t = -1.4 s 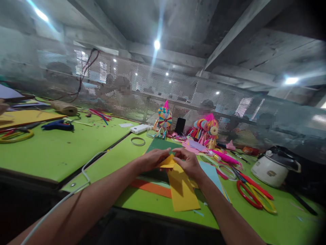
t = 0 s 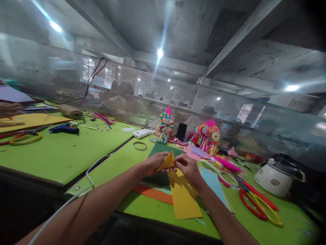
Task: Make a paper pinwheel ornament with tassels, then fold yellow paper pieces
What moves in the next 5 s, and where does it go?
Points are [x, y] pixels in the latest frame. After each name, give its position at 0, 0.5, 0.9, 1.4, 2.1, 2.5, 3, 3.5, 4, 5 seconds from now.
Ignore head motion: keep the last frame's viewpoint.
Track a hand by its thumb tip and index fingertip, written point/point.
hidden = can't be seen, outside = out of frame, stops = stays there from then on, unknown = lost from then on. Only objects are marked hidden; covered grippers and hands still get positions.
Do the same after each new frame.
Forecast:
small folded yellow paper: [168, 162] [172, 161] [169, 159] [168, 160] [168, 159] [170, 161] [171, 160] [174, 164] [176, 164] [172, 156]
left hand: [174, 159]/[174, 160] [174, 161]/[170, 159] [173, 157]/[169, 155] [173, 157]/[172, 157] [173, 156]/[170, 157] [175, 157]/[174, 158] [177, 160]/[175, 161] [178, 167]/[176, 169] [176, 172]/[171, 173] [171, 152]/[169, 154]
right hand: [175, 162]/[175, 163] [175, 163]/[175, 159] [177, 157]/[172, 159] [178, 161]/[178, 156] [177, 162]/[175, 162] [177, 159]/[177, 156] [177, 158]/[176, 158] [179, 157]/[181, 165] [181, 157]/[183, 164] [178, 156]/[181, 163]

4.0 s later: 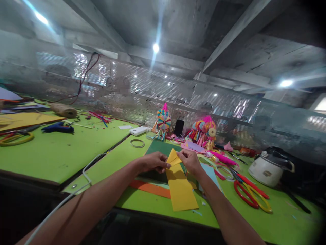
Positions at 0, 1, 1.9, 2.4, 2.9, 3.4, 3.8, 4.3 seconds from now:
small folded yellow paper: [173, 159] [169, 152] [168, 152] [167, 154] [168, 156] [171, 156] [175, 153] [174, 154]
left hand: [173, 167]/[168, 169] [168, 148]/[166, 151] [172, 154]/[172, 155] [171, 156]/[171, 155] [172, 157]/[173, 158] [174, 162]/[174, 165] [172, 150]/[171, 149] [174, 158]/[175, 150]
right hand: [178, 153]/[180, 160] [175, 152]/[178, 159] [168, 158]/[171, 165] outside unknown

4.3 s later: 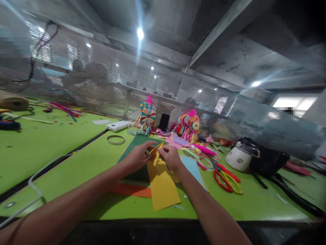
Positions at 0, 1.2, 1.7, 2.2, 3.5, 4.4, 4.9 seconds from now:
small folded yellow paper: [156, 150] [141, 148] [143, 156] [143, 158] [141, 167] [140, 170] [140, 170]
left hand: [157, 155]/[158, 146] [145, 149]/[142, 143] [143, 157]/[145, 145] [146, 152]/[143, 155] [138, 161]/[146, 157] [141, 158]/[144, 158] [141, 158]/[143, 158]
right hand: [159, 148]/[162, 156] [190, 155]/[192, 155] [183, 148]/[184, 146] unknown

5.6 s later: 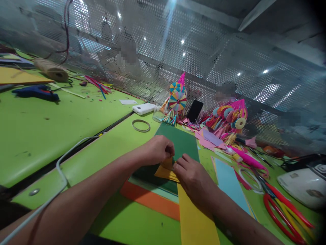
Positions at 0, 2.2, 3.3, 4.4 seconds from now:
small folded yellow paper: [167, 170] [169, 174] [172, 176] [172, 149]
right hand: [177, 171]/[177, 177] [181, 180]/[176, 179] [183, 180]/[178, 180] [200, 157]/[190, 148]

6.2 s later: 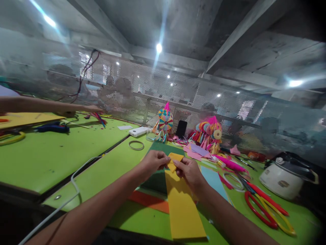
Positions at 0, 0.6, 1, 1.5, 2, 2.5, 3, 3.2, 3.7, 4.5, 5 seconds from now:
small folded yellow paper: [175, 163] [173, 167] [174, 169] [171, 164] [176, 160] [175, 160] [175, 162] [178, 166] [176, 161] [163, 153] [160, 154]
long yellow paper strip: [184, 206] [184, 206] [184, 206] [184, 206] [184, 206] [184, 206] [184, 206] [184, 206] [184, 206] [182, 203] [181, 199]
left hand: [174, 159]/[168, 164] [172, 156]/[166, 163] [175, 160]/[172, 168] [173, 159]/[167, 162] [175, 154]/[177, 166] [177, 159]/[172, 165] [177, 160]/[173, 171] [180, 164]/[173, 171] [177, 161]/[172, 167] [165, 154]/[159, 153] [162, 163]/[165, 151]
right hand: [174, 161]/[175, 168] [170, 165]/[173, 172] [175, 169]/[174, 172] [177, 170]/[169, 162] [176, 162]/[176, 166] [179, 157]/[178, 153] [177, 157]/[176, 165] [178, 156]/[178, 164] [174, 160]/[173, 156] [181, 179]/[180, 170] [179, 178]/[180, 174]

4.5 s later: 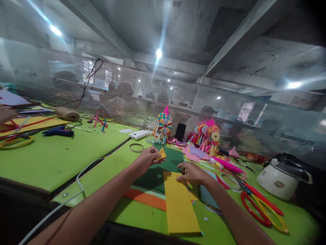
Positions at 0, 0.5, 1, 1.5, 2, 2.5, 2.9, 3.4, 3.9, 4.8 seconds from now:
long yellow paper strip: [180, 201] [179, 198] [172, 185] [175, 181] [170, 166] [166, 161] [167, 171] [167, 181] [165, 180] [169, 181]
left hand: [164, 155]/[157, 154] [161, 163]/[164, 152] [161, 153]/[160, 160] [171, 166]/[173, 152] [156, 157]/[161, 155] [155, 156]/[159, 150] [152, 167]/[152, 165] [156, 184]/[158, 189] [162, 176]/[164, 175] [162, 171]/[164, 173]
right hand: [178, 180]/[178, 170] [177, 178]/[178, 175] [177, 164]/[176, 157] [180, 161]/[176, 154] [181, 157]/[179, 151] [176, 167]/[171, 168] [181, 181]/[177, 178] [184, 186]/[177, 184] [175, 175]/[175, 178] [173, 172]/[174, 177]

